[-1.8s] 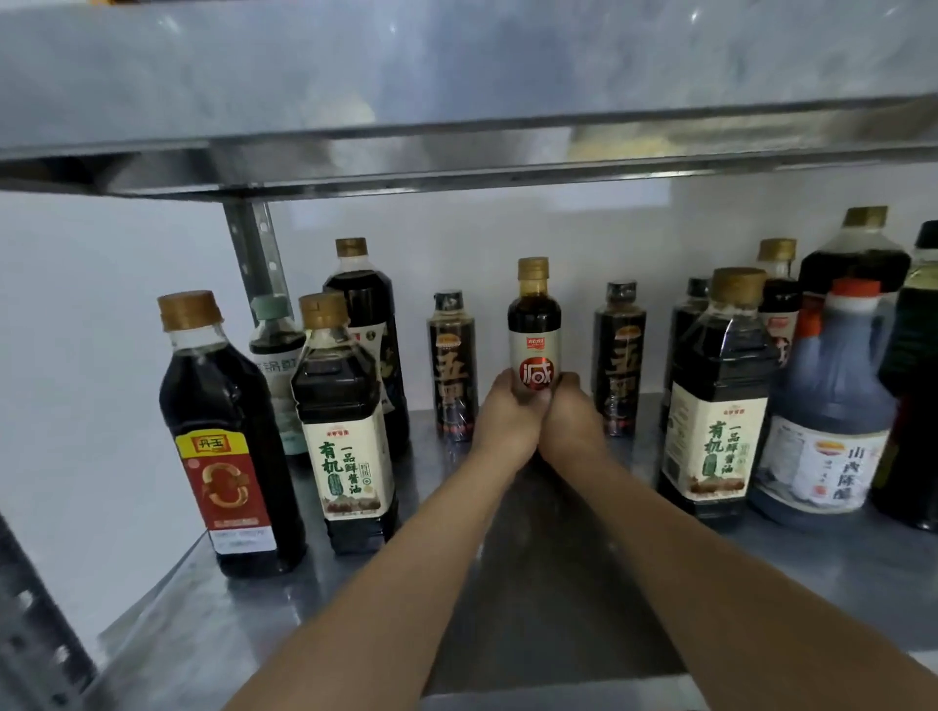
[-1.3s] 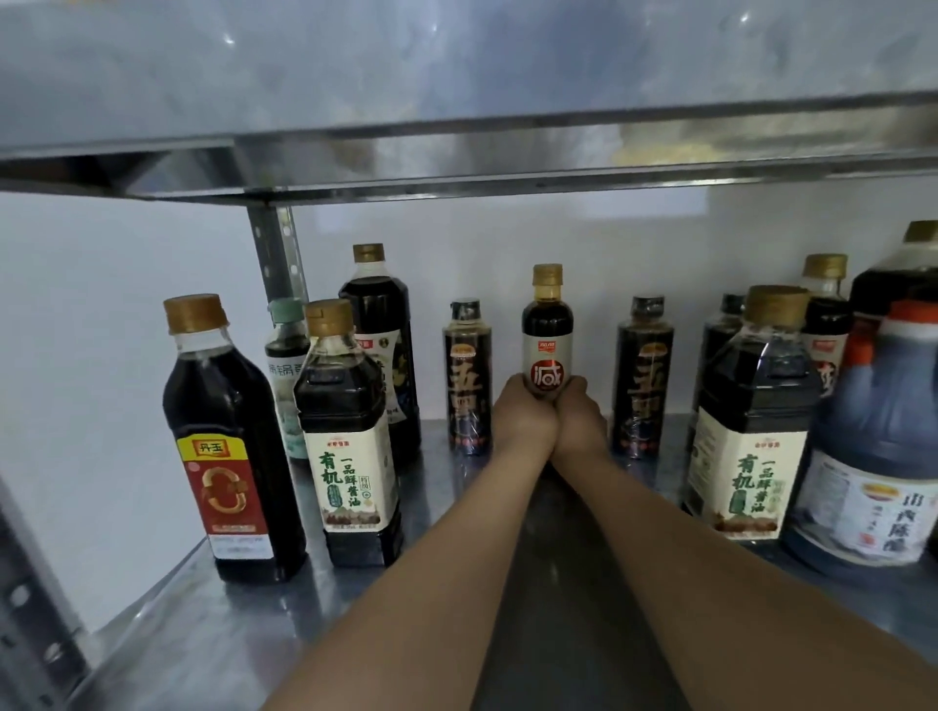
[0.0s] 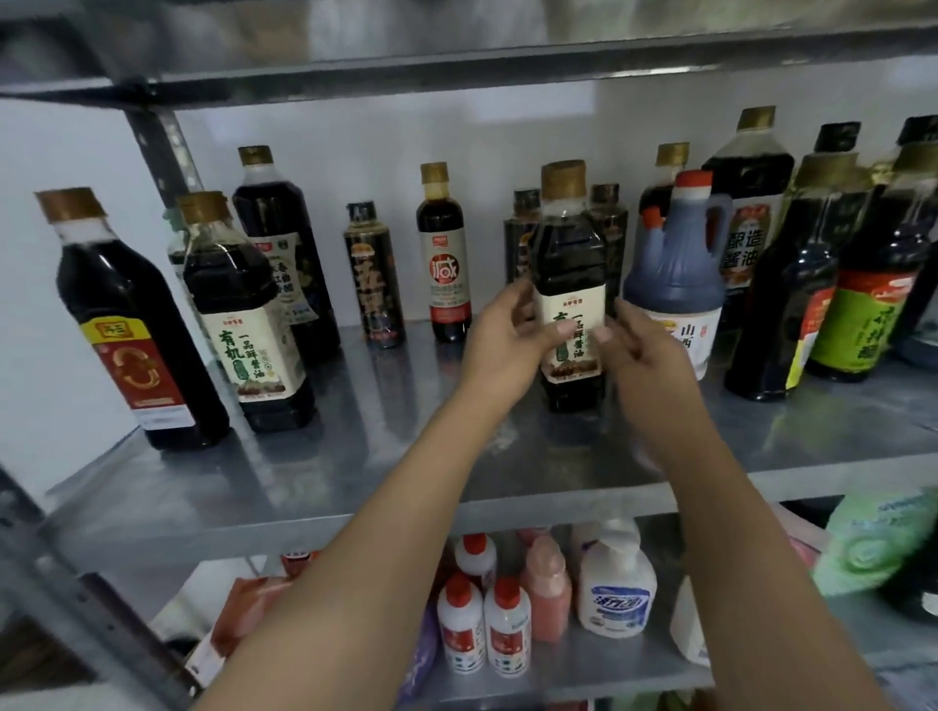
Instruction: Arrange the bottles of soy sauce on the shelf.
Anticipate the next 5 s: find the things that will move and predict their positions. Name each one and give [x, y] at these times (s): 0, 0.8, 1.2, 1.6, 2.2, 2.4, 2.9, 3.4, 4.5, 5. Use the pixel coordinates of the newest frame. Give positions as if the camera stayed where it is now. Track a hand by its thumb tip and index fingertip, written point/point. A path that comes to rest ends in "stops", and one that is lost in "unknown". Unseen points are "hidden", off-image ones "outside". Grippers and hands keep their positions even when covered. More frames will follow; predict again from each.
square soy sauce bottle with cream and green label: [569, 296] [385, 319] [406, 314] [419, 324] [414, 325] [414, 323] [400, 316] [400, 328] stops
left hand: [562, 334]/[540, 291] [367, 374]/[344, 311] [385, 345]/[369, 296] [406, 367]/[386, 312] [379, 349]/[376, 311] [380, 343]/[377, 308] [379, 363]/[367, 310] [365, 358]/[369, 314] [389, 359]/[376, 316] [389, 358]/[378, 314]
right hand: [597, 333]/[590, 300] [386, 360]/[386, 321] [406, 343]/[408, 310] [424, 362]/[425, 321] [419, 358]/[417, 321] [423, 354]/[420, 324] [401, 374]/[405, 329] [403, 385]/[405, 332] [400, 375]/[403, 322] [397, 377]/[401, 325]

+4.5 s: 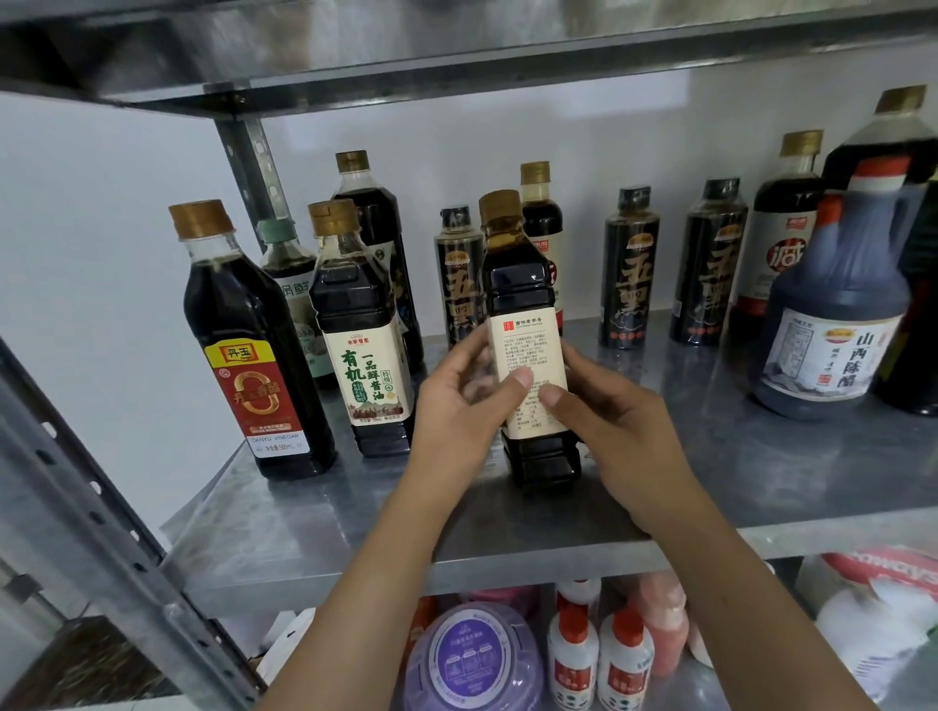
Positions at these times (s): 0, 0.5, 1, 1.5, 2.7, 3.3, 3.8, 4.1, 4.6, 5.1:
square soy sauce bottle with cream and green label: [525, 343] [527, 342] [525, 342] [525, 342] [529, 335] [531, 333] [529, 333] [533, 333] [535, 338] [547, 337]
left hand: [530, 378]/[500, 330] [531, 378]/[502, 328] [498, 361]/[494, 330] [537, 379]/[499, 327] [517, 378]/[493, 326] [519, 385]/[498, 335] [519, 383]/[496, 333] [529, 357]/[511, 326] [531, 313]/[530, 318] [543, 311]/[549, 315]
right hand: [547, 396]/[547, 337] [549, 400]/[548, 341] [601, 352]/[546, 334] [594, 356]/[545, 336] [546, 402]/[552, 344] [548, 395]/[553, 340] [548, 397]/[553, 341] [545, 397]/[555, 341] [524, 415]/[543, 351] [532, 415]/[558, 356]

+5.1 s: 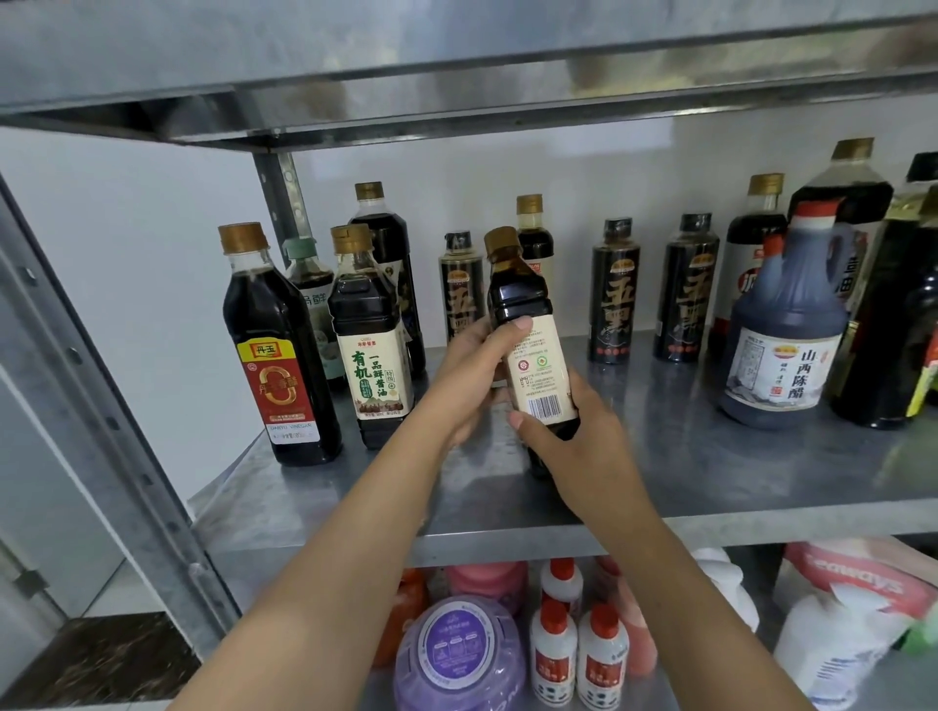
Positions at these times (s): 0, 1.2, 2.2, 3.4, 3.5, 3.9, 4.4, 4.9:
square soy sauce bottle with cream and green label: [529, 344] [473, 331] stops
blue-grey vinegar jug with red cap: [784, 323] [784, 323] [784, 323] [784, 323] [784, 323] [784, 323] [782, 319] [608, 336]
left hand: [527, 323]/[533, 327] [473, 391]/[471, 359] [476, 393]/[464, 353] [596, 403]/[603, 370] [629, 399]/[630, 365] [741, 352]/[697, 323] [807, 354]/[764, 310] [630, 342]/[594, 317]
right hand: [514, 412]/[540, 362] [480, 395]/[481, 354] [483, 400]/[479, 356] [650, 389]/[652, 347] [694, 384]/[698, 339] [831, 371]/[851, 329] [774, 380]/[800, 311] [618, 376]/[615, 338]

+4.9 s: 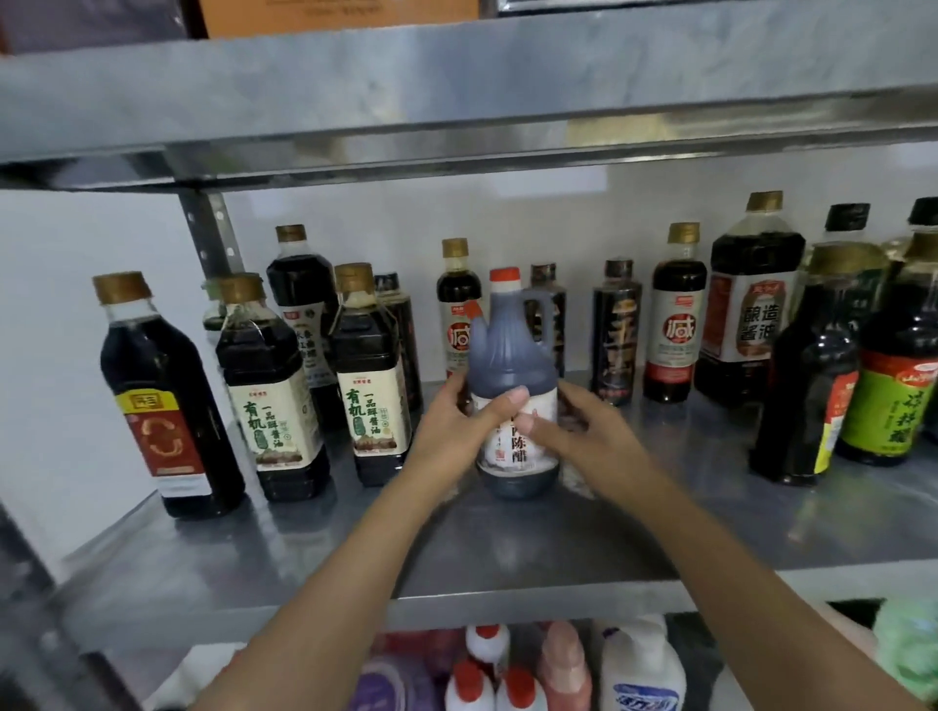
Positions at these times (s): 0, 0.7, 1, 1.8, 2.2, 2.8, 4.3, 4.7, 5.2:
blue-grey vinegar jug with red cap: [513, 386] [507, 388] [503, 388] [518, 397] [500, 402] [497, 403] [494, 400] [526, 388] [520, 408]
left hand: [528, 394]/[502, 365] [517, 396]/[486, 362] [495, 398]/[484, 363] [496, 405]/[487, 364] [508, 404]/[485, 371] [519, 422]/[478, 368] [520, 411]/[472, 360] [485, 381]/[481, 355] [501, 394]/[481, 350]
right hand: [517, 428]/[521, 387] [522, 399]/[514, 370] [517, 400]/[513, 371] [515, 436]/[542, 360] [509, 462]/[534, 371] [513, 456]/[525, 381] [507, 460]/[519, 375] [544, 404]/[542, 374] [530, 413]/[523, 390]

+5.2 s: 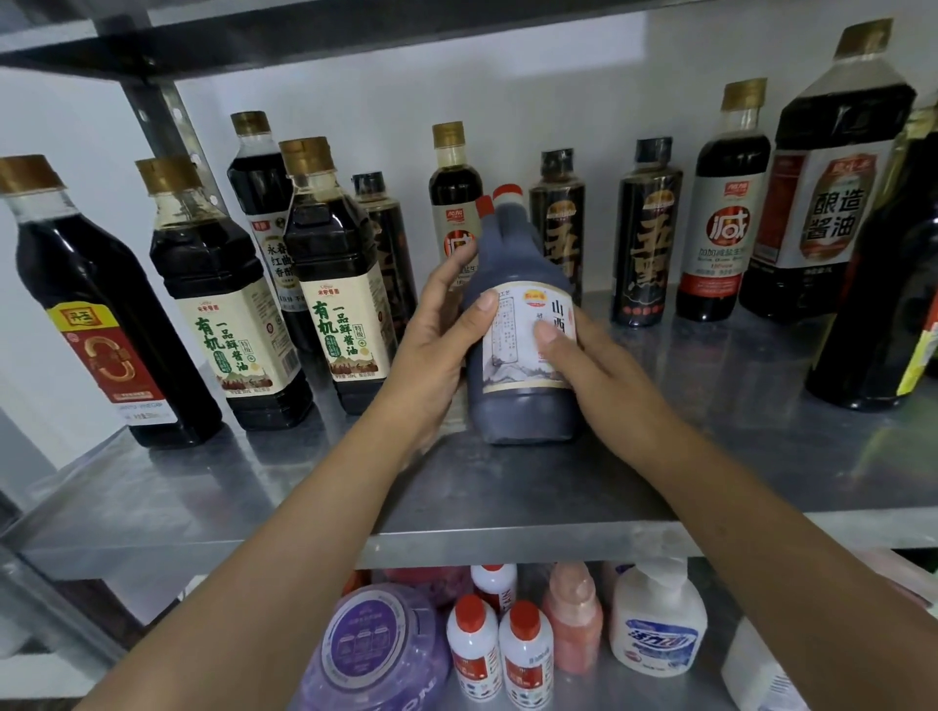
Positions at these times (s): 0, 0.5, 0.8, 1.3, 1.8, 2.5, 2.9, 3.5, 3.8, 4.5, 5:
blue-grey vinegar jug with red cap: [520, 320] [518, 317] [515, 319] [511, 319] [533, 287] [496, 287] [475, 284] stops
left hand: [497, 304]/[476, 254] [520, 326]/[517, 302] [514, 332]/[513, 307] [512, 333]/[512, 308] [540, 356]/[507, 282] [507, 337]/[477, 289] [495, 324]/[460, 283] [519, 341]/[511, 320] [589, 346]/[616, 315] [589, 348]/[585, 292] [594, 353]/[591, 280]
right hand: [530, 323]/[525, 299] [519, 375]/[537, 285] [520, 382]/[531, 285] [521, 381]/[531, 286] [513, 385]/[589, 250] [490, 375]/[517, 296] [462, 368]/[491, 291] [494, 359]/[500, 314] [610, 303]/[614, 272] [541, 234]/[574, 204] [550, 251]/[572, 207]

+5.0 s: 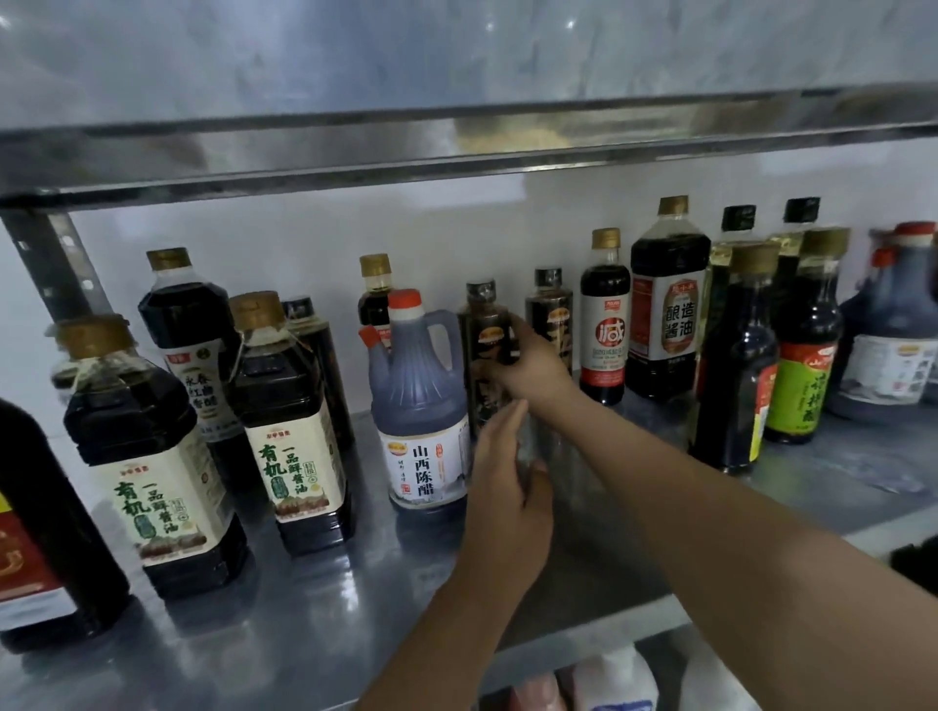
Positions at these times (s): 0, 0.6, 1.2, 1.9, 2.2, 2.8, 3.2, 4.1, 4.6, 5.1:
slim black bottle with gold lettering: [488, 359] [704, 387] [635, 380] [622, 395] [655, 393] [610, 402] [596, 403] stops
left hand: [534, 459]/[524, 397] [592, 422]/[540, 370] [545, 357]/[544, 365] [511, 359]/[533, 368] [497, 361]/[511, 364] [560, 371]/[538, 368] [560, 373]/[537, 368] [509, 358]/[535, 363] [504, 353]/[546, 368] [490, 359]/[525, 363]
right hand: [477, 364]/[491, 324] [560, 411]/[561, 346] [553, 421]/[555, 361] [566, 425]/[562, 366] [572, 423]/[576, 369] [548, 447]/[560, 382] [550, 448]/[546, 387] [562, 427]/[556, 377] [558, 437]/[557, 378] [562, 443]/[563, 367]

